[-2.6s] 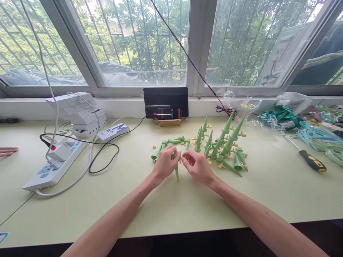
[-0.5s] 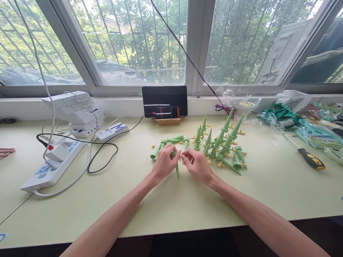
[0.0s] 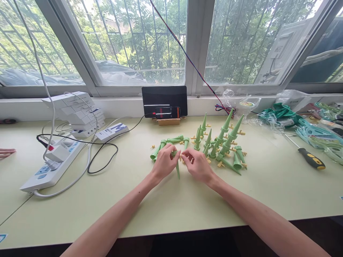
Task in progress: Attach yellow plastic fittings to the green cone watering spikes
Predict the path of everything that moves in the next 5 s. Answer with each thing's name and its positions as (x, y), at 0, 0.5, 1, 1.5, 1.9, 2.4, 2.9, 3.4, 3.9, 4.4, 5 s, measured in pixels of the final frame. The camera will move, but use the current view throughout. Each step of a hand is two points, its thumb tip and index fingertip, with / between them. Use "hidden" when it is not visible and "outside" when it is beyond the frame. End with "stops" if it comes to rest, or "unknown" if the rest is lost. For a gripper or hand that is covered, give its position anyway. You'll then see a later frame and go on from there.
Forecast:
right hand: (183, 156)/(181, 159) (182, 156)/(182, 160) (182, 155)/(184, 162) (182, 156)/(181, 161) (182, 157)/(181, 160) (182, 157)/(183, 162) (182, 158)/(181, 159) (182, 158)/(181, 160) (182, 157)/(183, 161) (182, 155)/(186, 165) (182, 156)/(183, 160)

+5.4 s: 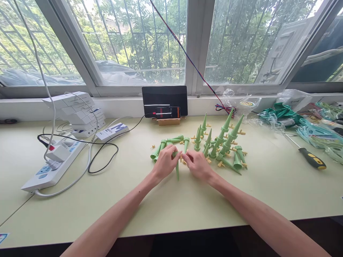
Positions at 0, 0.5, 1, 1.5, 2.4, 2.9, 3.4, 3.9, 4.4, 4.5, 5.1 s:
left hand: (181, 151)/(177, 158) (180, 151)/(176, 157) (181, 152)/(177, 158) (180, 151)/(176, 157) (181, 152)/(178, 158) (180, 151)/(176, 157) (181, 151)/(177, 158) (181, 152)/(178, 158) (181, 151)/(177, 158) (181, 151)/(177, 157) (184, 153)/(181, 151)
right hand: (183, 154)/(188, 164) (182, 156)/(183, 160) (183, 154)/(190, 164) (183, 156)/(182, 159) (183, 154)/(191, 164) (182, 157)/(182, 159) (183, 156)/(185, 161) (184, 154)/(191, 163) (183, 155)/(184, 162) (182, 156)/(181, 159) (185, 153)/(184, 156)

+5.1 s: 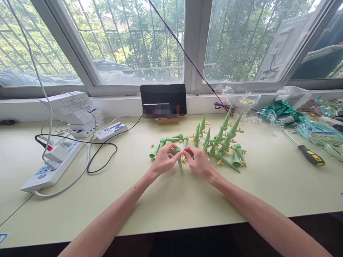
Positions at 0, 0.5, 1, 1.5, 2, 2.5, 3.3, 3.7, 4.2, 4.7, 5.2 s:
green cone watering spike: (180, 162) (179, 162) (180, 163) (180, 163) (179, 163) (179, 164) (178, 161) (177, 159) (174, 163) stops
left hand: (183, 152)/(179, 150) (183, 153)/(180, 151) (183, 154)/(181, 152) (183, 155)/(182, 153) (184, 156)/(182, 154) (184, 156)/(182, 154) (181, 148)/(179, 153) (178, 146)/(177, 153) (181, 147)/(179, 156) (182, 149)/(179, 158) (182, 148)/(179, 158)
right hand: (184, 152)/(183, 155) (185, 152)/(186, 157) (185, 151)/(188, 159) (185, 150)/(192, 160) (185, 150)/(191, 161) (184, 150)/(191, 161) (182, 152)/(183, 158) (181, 153)/(182, 157) (179, 156)/(182, 163) stops

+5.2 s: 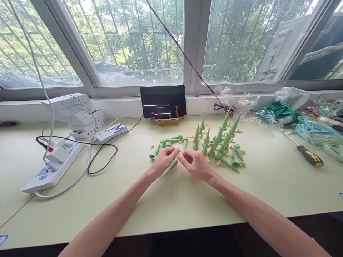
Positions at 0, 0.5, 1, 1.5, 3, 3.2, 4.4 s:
green cone watering spike: (173, 164) (172, 165) (173, 165) (173, 158) (193, 145) (216, 132) (207, 128)
left hand: (182, 149)/(179, 159) (182, 150)/(181, 159) (182, 150)/(181, 159) (177, 144)/(175, 154) (179, 146)/(177, 160) (180, 147)/(177, 162) (181, 149)/(179, 163)
right hand: (179, 157)/(182, 164) (179, 158)/(183, 165) (179, 158)/(182, 165) (181, 153)/(181, 153) (195, 143)/(194, 148) (216, 133)/(213, 135) (209, 123)/(210, 130)

